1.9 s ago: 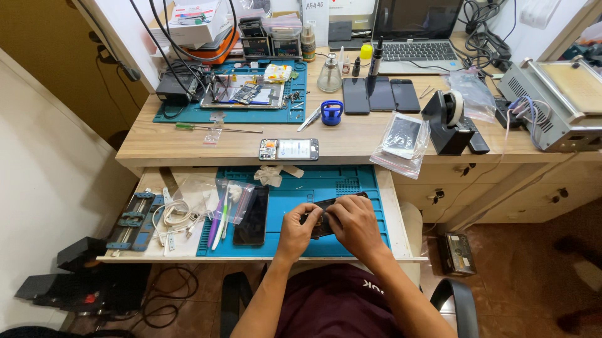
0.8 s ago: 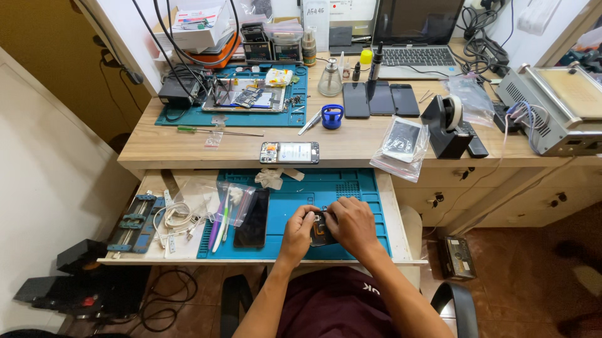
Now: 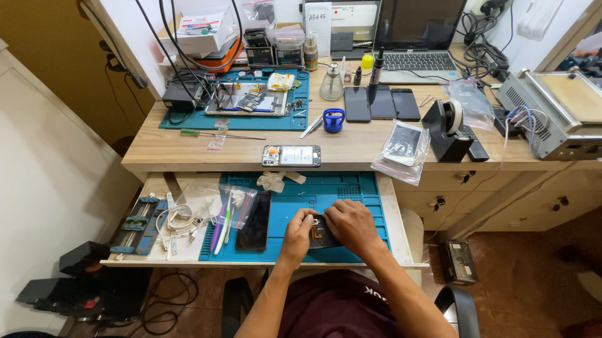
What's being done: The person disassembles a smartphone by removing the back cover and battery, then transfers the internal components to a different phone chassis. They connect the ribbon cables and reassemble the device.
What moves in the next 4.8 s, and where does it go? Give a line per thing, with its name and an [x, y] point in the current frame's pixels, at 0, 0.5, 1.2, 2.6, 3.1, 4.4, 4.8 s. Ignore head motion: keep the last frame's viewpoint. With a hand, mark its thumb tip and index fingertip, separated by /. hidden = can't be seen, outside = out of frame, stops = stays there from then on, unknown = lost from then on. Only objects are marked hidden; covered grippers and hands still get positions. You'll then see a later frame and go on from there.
black phone back cover: [329, 232] [325, 238] [323, 236] [279, 211] [317, 221] [319, 233] [321, 234]
left hand: [309, 217]/[318, 216] [313, 223]/[312, 220] [313, 223]/[309, 223] [257, 207]/[254, 208] [300, 211]/[296, 210] [312, 216]/[316, 222] [310, 216]/[317, 223]
right hand: [325, 213]/[329, 215] [319, 218]/[321, 214] [320, 219]/[323, 216] [330, 213]/[327, 210] [354, 207]/[354, 201] [319, 220]/[317, 213] [320, 222]/[319, 220]

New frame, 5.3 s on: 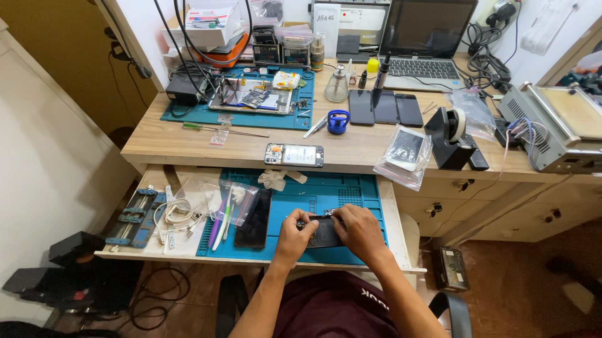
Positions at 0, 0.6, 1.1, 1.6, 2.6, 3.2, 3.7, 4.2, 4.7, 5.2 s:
right hand: [334, 217]/[335, 216] [327, 220]/[330, 220] [325, 219]/[331, 220] [327, 217]/[332, 217] [333, 219]/[334, 218] [331, 227]/[336, 225] [328, 219]/[336, 221] [483, 141]/[483, 136] [465, 134]/[465, 137] [465, 148]/[469, 154]

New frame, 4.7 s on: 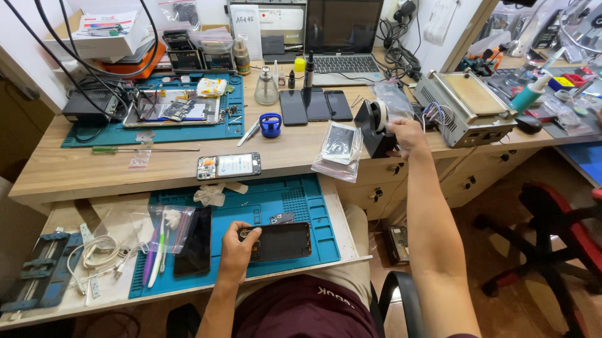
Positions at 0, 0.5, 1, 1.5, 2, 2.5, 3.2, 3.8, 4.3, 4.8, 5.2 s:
black phone back cover: [277, 242] [279, 242] [279, 243] [289, 276] [295, 314] [296, 314] [295, 318] [297, 319] stops
small piece of clear tape: hidden [389, 135] [398, 148] [353, 202] [294, 275] [293, 283] [292, 285] [294, 283] [298, 292] [294, 294] [292, 293]
left hand: [259, 228]/[252, 229] [260, 228]/[253, 229] [258, 229]/[254, 230] [271, 258]/[264, 256] [280, 290]/[271, 288] [282, 290]/[273, 288] [283, 293]/[273, 290] [284, 292]/[274, 291] [285, 294]/[276, 290] stops
right hand: [387, 124]/[387, 127] [390, 137]/[393, 141] [395, 150]/[395, 148] [304, 248]/[295, 233] [302, 273]/[296, 274] [298, 285]/[288, 271] [295, 283]/[290, 283] [294, 278]/[290, 280] [296, 285]/[296, 272] [296, 291]/[296, 275] [296, 291]/[294, 275]

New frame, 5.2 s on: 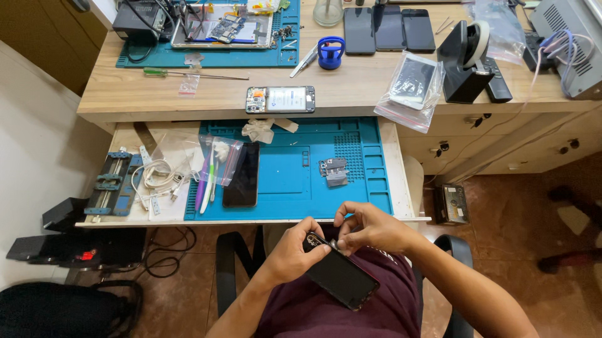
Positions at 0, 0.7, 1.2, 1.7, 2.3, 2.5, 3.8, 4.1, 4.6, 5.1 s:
black phone back cover: [340, 272] [340, 272] [339, 266] [336, 206] [326, 196] [328, 196] [316, 199] [314, 201] stops
small piece of clear tape: [335, 245] [333, 243] [332, 239] [324, 181] [320, 174] [320, 174] hidden hidden hidden hidden
left hand: [329, 247]/[319, 242] [328, 246]/[320, 242] [327, 240]/[318, 235] [319, 185]/[315, 179] [307, 178]/[302, 177] [310, 179]/[302, 177] [310, 185]/[290, 187] [311, 189]/[289, 193] [310, 191]/[293, 192] [306, 190]/[295, 192]
right hand: [339, 244]/[338, 227] [338, 245]/[336, 227] [337, 239]/[335, 222] [328, 184]/[330, 157] [334, 183]/[332, 176] [334, 183]/[332, 179] [325, 186]/[315, 186] [323, 187]/[313, 187] [329, 192]/[318, 171] [329, 192]/[307, 184]

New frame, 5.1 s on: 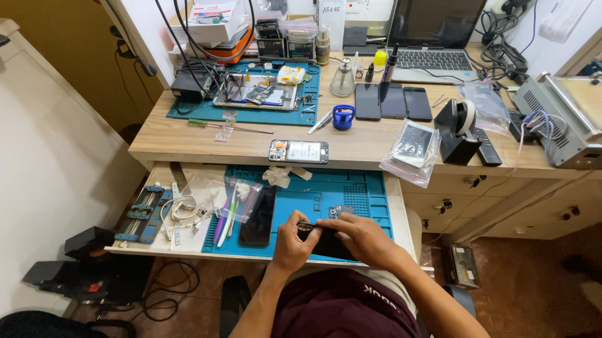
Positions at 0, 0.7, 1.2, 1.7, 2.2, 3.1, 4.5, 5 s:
black phone back cover: [329, 242] [329, 241] [316, 229] [357, 151] [362, 144] stops
open phone chassis with white battery: [298, 151] [298, 151] [298, 151] [298, 151] [298, 151] [298, 151] [296, 153] [288, 172]
left hand: [319, 229]/[309, 231] [318, 229]/[308, 230] [303, 215]/[297, 220] [293, 213]/[299, 215] [259, 212]/[268, 218] [268, 214]/[276, 220] [271, 216]/[277, 222] [280, 218]/[285, 205]
right hand: [339, 232]/[320, 223] [335, 233]/[329, 229] [332, 245]/[319, 217] [363, 172]/[367, 133] [354, 175]/[350, 155] [345, 216]/[347, 208] [306, 173]/[299, 146] [298, 177]/[295, 170]

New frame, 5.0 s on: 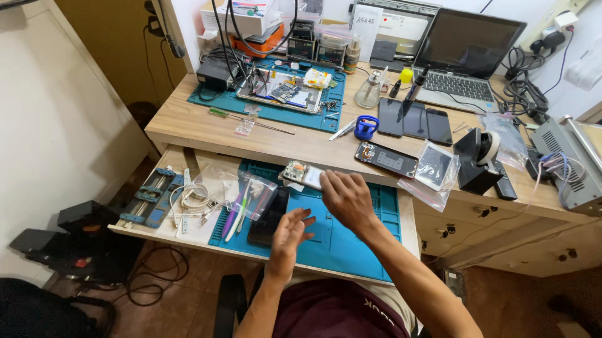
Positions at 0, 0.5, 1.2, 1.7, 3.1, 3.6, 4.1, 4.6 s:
open phone chassis with white battery: [312, 177] [319, 238] [332, 253] [337, 257] [346, 257] [346, 259] [344, 260] [344, 238]
left hand: [301, 223]/[305, 209] [314, 234]/[312, 212] [332, 245]/[329, 222] [336, 249]/[342, 234] [336, 244]/[345, 234] [336, 244]/[345, 236] [334, 241]/[344, 239] [348, 233]/[347, 212]
right hand: [324, 183]/[322, 176] [340, 248]/[335, 233] [347, 244]/[341, 247] [349, 247]/[346, 247] [353, 245]/[353, 245] [354, 245]/[356, 246] [360, 244]/[357, 247] [356, 228]/[358, 224]

